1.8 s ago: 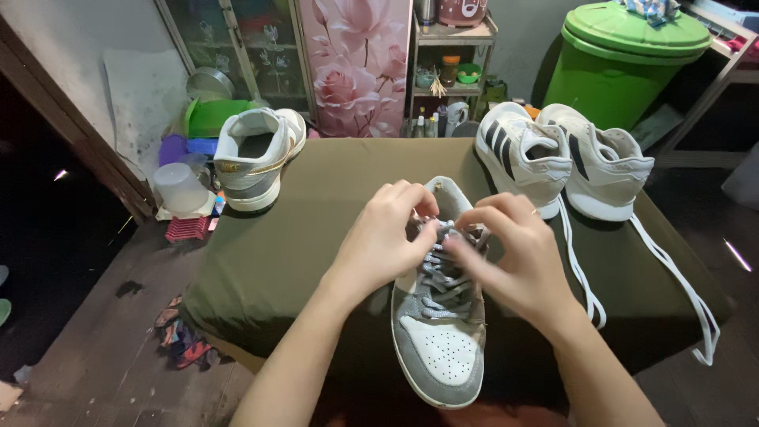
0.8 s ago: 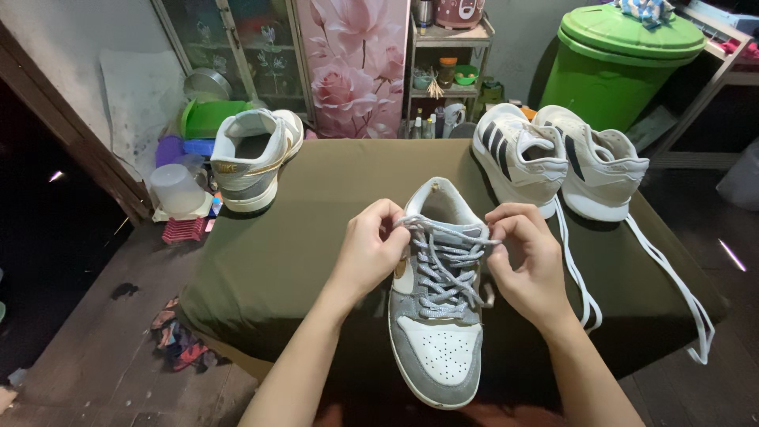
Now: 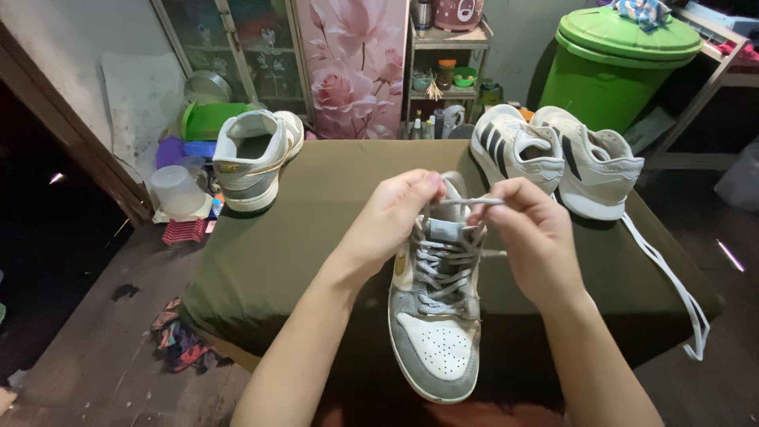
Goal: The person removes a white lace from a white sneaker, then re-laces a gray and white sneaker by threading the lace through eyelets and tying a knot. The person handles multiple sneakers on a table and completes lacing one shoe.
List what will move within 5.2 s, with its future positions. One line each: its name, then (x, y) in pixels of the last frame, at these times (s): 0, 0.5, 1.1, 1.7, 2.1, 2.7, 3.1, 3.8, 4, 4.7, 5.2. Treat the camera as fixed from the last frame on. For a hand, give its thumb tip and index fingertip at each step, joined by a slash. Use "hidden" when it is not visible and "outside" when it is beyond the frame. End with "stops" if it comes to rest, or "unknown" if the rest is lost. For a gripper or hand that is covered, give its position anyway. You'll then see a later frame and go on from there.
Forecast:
light gray shoelace: (446, 243) (447, 255) (444, 258) (440, 265) (440, 265) (426, 240) (428, 247) (443, 261) (437, 260) (440, 259) (453, 256)
left hand: (433, 180)/(444, 201) (371, 141)/(384, 146) (402, 163)/(409, 166) (415, 208)/(411, 204) (406, 227)/(408, 221) (414, 227)/(409, 218) stops
right hand: (495, 211)/(490, 203) (575, 165)/(560, 172) (497, 165)/(487, 166) (452, 229)/(448, 213) (452, 224)/(451, 228) (426, 253)/(432, 236) (433, 248)/(432, 243) (481, 260)/(482, 268) (440, 263)/(443, 246) (460, 236)/(459, 241) (539, 217)/(524, 222)

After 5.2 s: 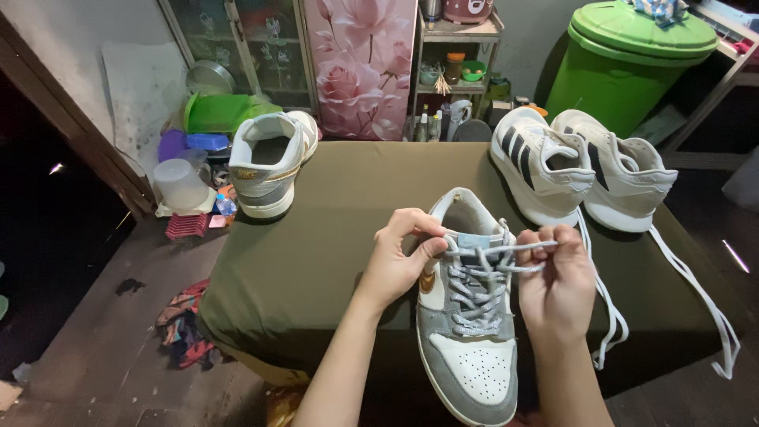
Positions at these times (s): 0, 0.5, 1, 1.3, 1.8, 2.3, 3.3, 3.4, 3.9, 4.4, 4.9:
light gray shoelace: (480, 270) (463, 276) (477, 273) (475, 274) (459, 255) (468, 263) (461, 278) (464, 280) (466, 284) (474, 279) (465, 282)
right hand: (577, 233)/(560, 238) (485, 296)/(459, 251) (474, 204)/(458, 195) (475, 202)/(466, 192) (449, 270)/(448, 250) (491, 269)/(486, 262) (459, 255)/(449, 245) (458, 247)/(451, 242) (462, 231)/(463, 223) (480, 283)/(488, 258) (451, 252)/(453, 244)

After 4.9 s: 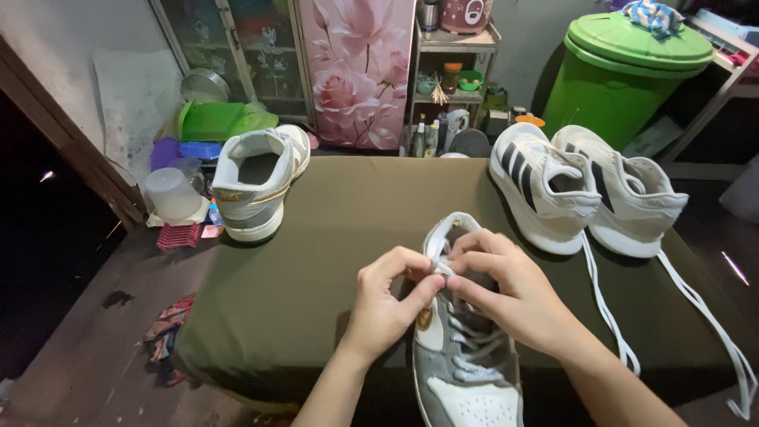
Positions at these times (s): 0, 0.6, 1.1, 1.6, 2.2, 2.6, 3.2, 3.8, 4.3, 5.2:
gray and white sneaker: (465, 337) (465, 325) (467, 329) (468, 326) (468, 326) (468, 326) (488, 297) (485, 301) (481, 301) (475, 308)
light gray shoelace: (465, 314) (459, 304) (463, 304) (478, 309) (469, 315) (478, 313) (504, 285) (492, 273) (491, 275) (503, 253)
left hand: (438, 279)/(429, 274) (439, 280)/(430, 282) (413, 257)/(419, 258) (387, 110)/(394, 117) (397, 165)/(391, 165) (453, 183)/(458, 176) (503, 299)/(496, 280) (502, 287)/(496, 277) (501, 284)/(491, 282) (523, 299)/(511, 269)
right hand: (451, 286)/(453, 276) (456, 281)/(463, 278) (467, 275)/(464, 278) (524, 284)/(515, 256) (485, 230)/(459, 221) (508, 253)/(497, 240) (509, 278)/(512, 265) (495, 278)/(508, 274) (492, 278)/(504, 277) (493, 279)/(499, 277)

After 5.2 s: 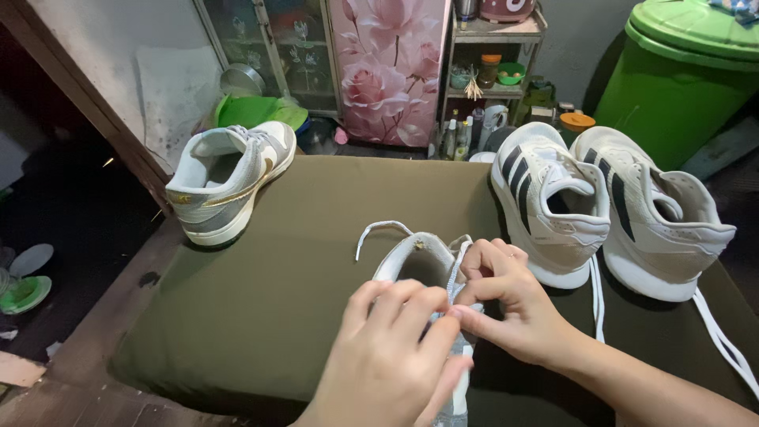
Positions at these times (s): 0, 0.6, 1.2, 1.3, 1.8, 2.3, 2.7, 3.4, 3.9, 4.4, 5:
light gray shoelace: (452, 297) (431, 352) (410, 338) (409, 350) (436, 362) (417, 353) (449, 301) (440, 335) (440, 351) (440, 350) (441, 361)
left hand: (464, 363)/(450, 324) (411, 346)/(417, 341) (331, 311)/(334, 297) (387, 354)/(372, 316) (433, 344)/(438, 332) (393, 331)/(393, 339) (447, 363)/(440, 326) (439, 345)/(435, 339) (447, 328)/(446, 323) (436, 328)/(433, 328) (453, 349)/(460, 329)

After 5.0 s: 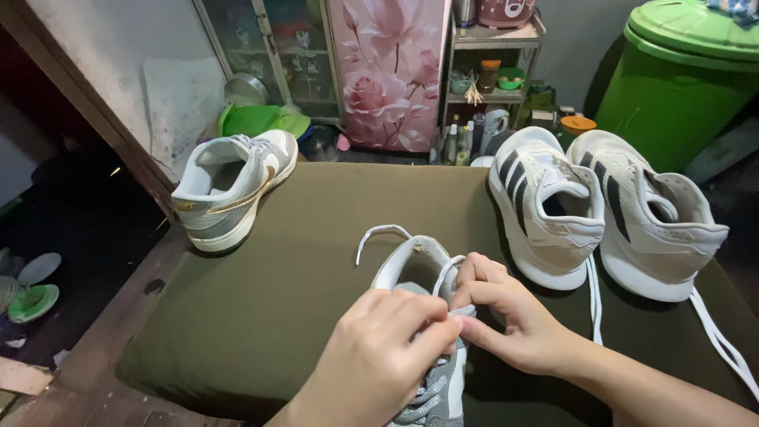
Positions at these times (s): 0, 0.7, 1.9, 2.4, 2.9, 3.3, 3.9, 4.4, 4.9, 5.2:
gray and white sneaker: (425, 358) (415, 358) (410, 355) (407, 357) (406, 355) (391, 363) (395, 354) stops
light gray shoelace: (436, 358) (414, 358) (421, 333) (413, 344) (421, 356) (375, 353) (389, 345) (391, 351) (380, 350) (377, 346)
left hand: (448, 346)/(453, 326) (411, 267)/(407, 263) (405, 174)/(403, 163) (380, 349)/(386, 327) (376, 327)/(377, 310) (391, 329)/(385, 313) (401, 322)/(390, 311) stops
right hand: (456, 329)/(458, 322) (457, 328)/(462, 322) (460, 328)/(462, 320) (475, 341)/(472, 331) (509, 337)/(493, 332) (429, 366)/(427, 344) (415, 361)/(419, 343) (429, 377)/(422, 363) (419, 385)/(420, 356) (394, 367)/(404, 336)

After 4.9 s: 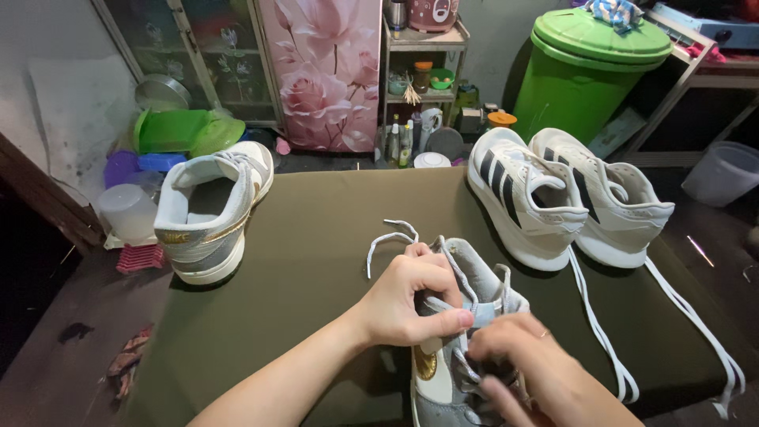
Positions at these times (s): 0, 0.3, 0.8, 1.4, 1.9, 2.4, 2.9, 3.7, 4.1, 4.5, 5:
light gray shoelace: (468, 356) (464, 353) (478, 361) (483, 365) (474, 354) (497, 357) (489, 360) (490, 358) (498, 352) (464, 364) (477, 363)
right hand: (483, 381)/(485, 354) (455, 369)/(465, 339) (485, 353)/(490, 355) (516, 379)/(511, 356) (467, 350)/(472, 342) (593, 358)/(571, 356) (515, 347)/(515, 326) (533, 346)/(535, 344) (578, 315)/(585, 301) (469, 356)/(469, 336) (487, 348)/(491, 354)

